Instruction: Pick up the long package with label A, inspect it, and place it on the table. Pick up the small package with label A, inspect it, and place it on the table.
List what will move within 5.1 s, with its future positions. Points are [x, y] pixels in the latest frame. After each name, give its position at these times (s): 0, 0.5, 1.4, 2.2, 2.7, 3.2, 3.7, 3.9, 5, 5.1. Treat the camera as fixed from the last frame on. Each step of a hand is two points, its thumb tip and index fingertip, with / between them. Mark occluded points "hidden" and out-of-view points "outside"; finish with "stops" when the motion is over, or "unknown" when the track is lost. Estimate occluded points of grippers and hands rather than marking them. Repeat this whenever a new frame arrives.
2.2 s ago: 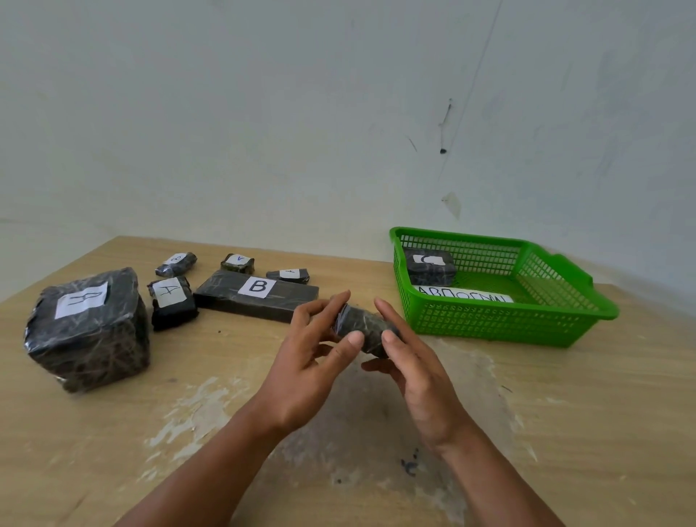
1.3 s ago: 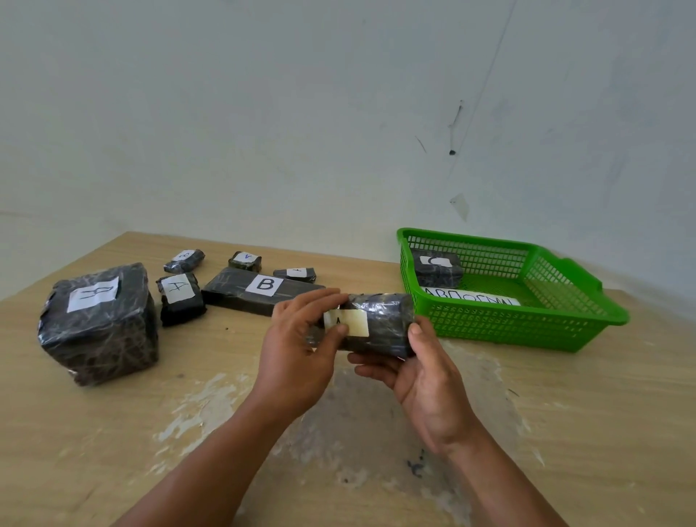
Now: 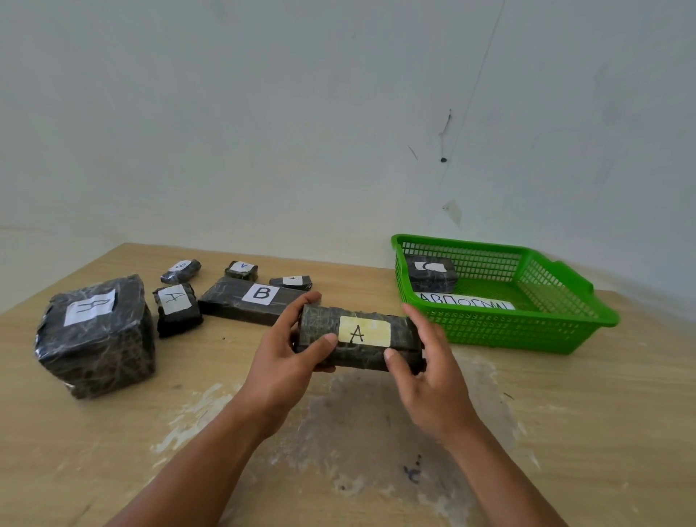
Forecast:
long black package with yellow A label: [360, 338] [320, 306] [356, 266] stops
small slim black package with white A label: [291, 283] [291, 283] [291, 283] [291, 283] [291, 283] [293, 281] [309, 272] [340, 298] [377, 382] [377, 382]
left hand: [332, 338]/[321, 294] [303, 298]/[279, 265] [305, 295]/[301, 265] [295, 294]/[292, 267] [279, 289]/[276, 265] [274, 291]/[272, 273] [289, 280]/[279, 262] [331, 293]/[328, 272] [365, 353]/[371, 348] [364, 352]/[370, 348]
right hand: [384, 350]/[399, 305] [337, 332]/[343, 276] [373, 273]/[370, 257] [353, 273]/[366, 267] [353, 277]/[363, 265] [303, 285]/[294, 269] [312, 286]/[316, 271] [323, 315]/[346, 303] [377, 349]/[373, 344] [376, 349]/[373, 343]

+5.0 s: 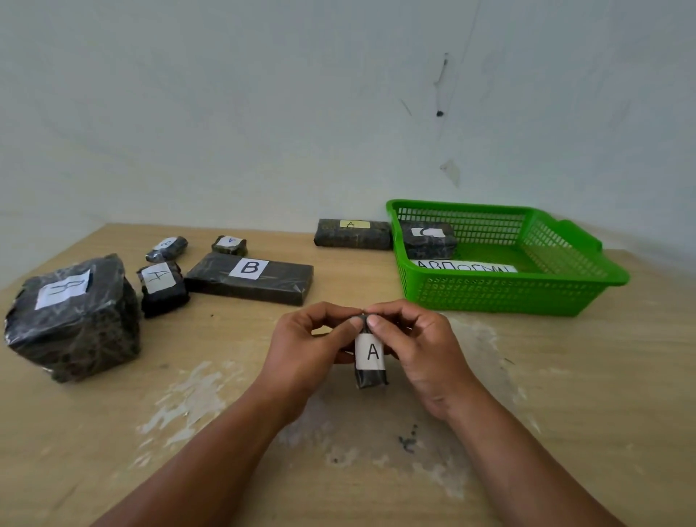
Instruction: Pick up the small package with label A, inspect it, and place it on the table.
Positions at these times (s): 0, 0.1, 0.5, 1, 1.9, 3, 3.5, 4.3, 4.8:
small slim black package with white A label: [370, 353] [369, 353] [375, 335] [363, 323] [367, 323] [367, 315] [366, 317] [369, 323] [367, 336]
left hand: [357, 324]/[363, 319] [355, 323]/[361, 319] [377, 362]/[374, 300] [359, 342]/[359, 298] [362, 334]/[365, 308] [339, 315]/[353, 307] [341, 315]/[352, 305] [347, 322]/[351, 317] [361, 335]/[367, 306]
right hand: [369, 320]/[365, 314] [368, 320]/[364, 314] [381, 309]/[380, 300] [371, 353]/[366, 291] [376, 337]/[363, 305] [387, 316]/[376, 303] [391, 307]/[382, 297] [383, 318]/[378, 312] [376, 318]/[384, 313]

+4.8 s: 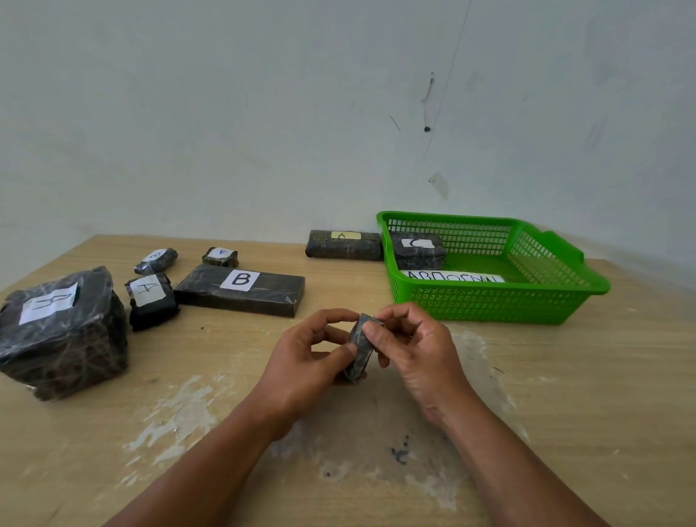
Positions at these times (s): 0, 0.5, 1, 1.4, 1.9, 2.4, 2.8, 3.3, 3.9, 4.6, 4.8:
small slim black package with white A label: [359, 348] [358, 353] [363, 343] [357, 332] [364, 348] [353, 357] [361, 343] [354, 329] [352, 331] [352, 337] [352, 340]
left hand: [353, 346]/[359, 317] [351, 347]/[359, 314] [361, 371]/[367, 316] [349, 356]/[369, 310] [347, 346]/[362, 307] [350, 331]/[359, 325] [356, 350]/[366, 309] [349, 347]/[346, 293] [350, 349]/[347, 296] [352, 347]/[351, 307] [355, 348]/[353, 309]
right hand: [367, 329]/[376, 323] [369, 331]/[366, 318] [364, 337]/[365, 321] [375, 323]/[367, 319] [370, 327]/[367, 314] [365, 335]/[357, 321] [370, 327]/[369, 305] [356, 351]/[367, 289] [354, 357]/[361, 291] [346, 370]/[351, 303] [353, 360]/[350, 305]

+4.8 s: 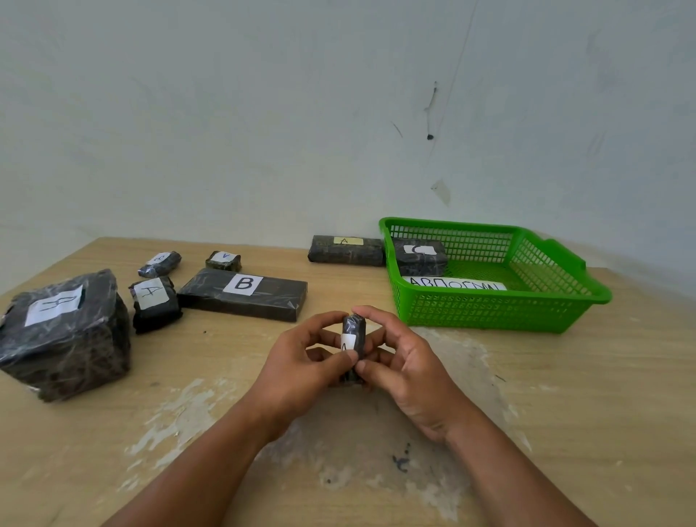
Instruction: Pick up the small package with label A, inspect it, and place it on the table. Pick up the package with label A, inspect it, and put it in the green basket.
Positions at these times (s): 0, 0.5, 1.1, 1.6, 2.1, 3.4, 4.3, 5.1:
small slim black package with white A label: [353, 346] [353, 356] [355, 359] [351, 367] [339, 344] [293, 248] stops
left hand: [357, 353]/[355, 315] [368, 350]/[354, 321] [350, 357]/[351, 327] [346, 339]/[342, 335] [323, 323]/[314, 321] [265, 287]/[265, 265] [246, 279]/[246, 260] [191, 316]/[188, 303]
right hand: [354, 366]/[352, 311] [361, 342]/[355, 325] [364, 342]/[363, 323] [357, 347]/[356, 326] [332, 373]/[341, 342] [284, 261]/[302, 256] [297, 249]/[295, 252] [296, 327]/[292, 330]

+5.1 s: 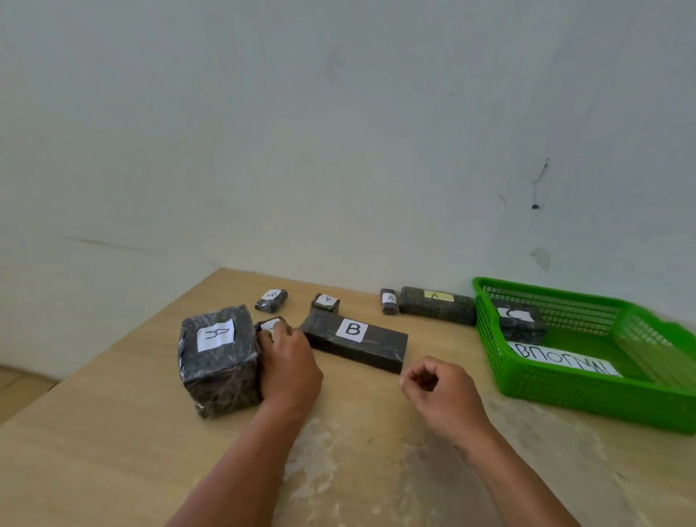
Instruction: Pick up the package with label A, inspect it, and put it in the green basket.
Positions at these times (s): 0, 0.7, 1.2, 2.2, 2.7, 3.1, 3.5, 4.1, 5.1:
medium black package with large white A label: [272, 330] [358, 404] [417, 406] [462, 424] [466, 406] [457, 411] [460, 399] [454, 405] [464, 404]
left hand: [305, 356]/[302, 344] [348, 397]/[320, 372] [412, 396]/[402, 394] [440, 412]/[448, 400] [453, 408]/[454, 393] [443, 400]/[452, 387] [440, 405]/[437, 377] [435, 410]/[432, 380] [462, 401]/[465, 389]
right hand: [402, 383]/[401, 386] [363, 449]/[390, 390] [448, 435]/[440, 390] [484, 421]/[467, 400] [472, 431]/[473, 388] [484, 421]/[469, 385] [474, 418]/[476, 388] [472, 422]/[471, 390] [461, 420]/[471, 384]

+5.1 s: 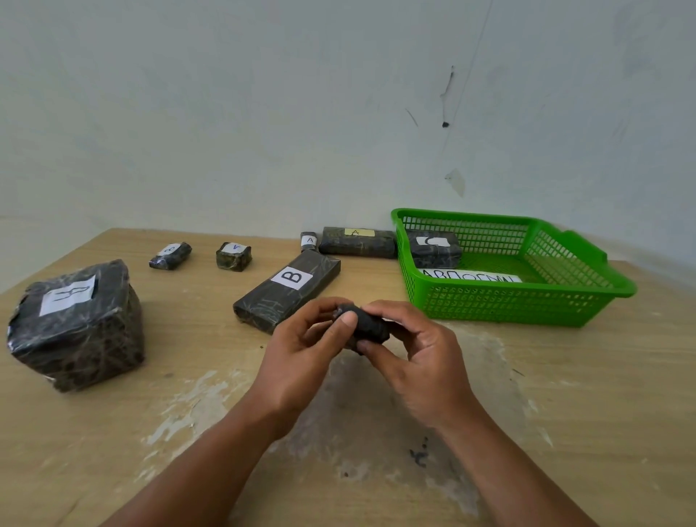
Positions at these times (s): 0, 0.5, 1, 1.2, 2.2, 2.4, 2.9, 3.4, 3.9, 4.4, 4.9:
medium black package with large white A label: [361, 326] [351, 333] [355, 321] [352, 321] [366, 325] [366, 324] [365, 323] [360, 335] [357, 331] [367, 334] [361, 345]
left hand: [353, 321]/[361, 310] [355, 328]/[353, 315] [337, 313]/[332, 292] [347, 317]/[341, 302] [356, 343]/[338, 300] [356, 351]/[339, 299] [352, 347]/[339, 302] [355, 350]/[347, 311] [353, 348]/[344, 303] [346, 345]/[345, 311] [347, 329]/[333, 298]
right hand: [358, 342]/[366, 304] [371, 336]/[361, 319] [384, 331]/[374, 312] [378, 330]/[380, 314] [367, 340]/[385, 326] [364, 340]/[380, 323] [364, 339]/[370, 307] [351, 350]/[367, 309] [363, 340]/[370, 311] [369, 344]/[365, 316] [358, 345]/[373, 336]

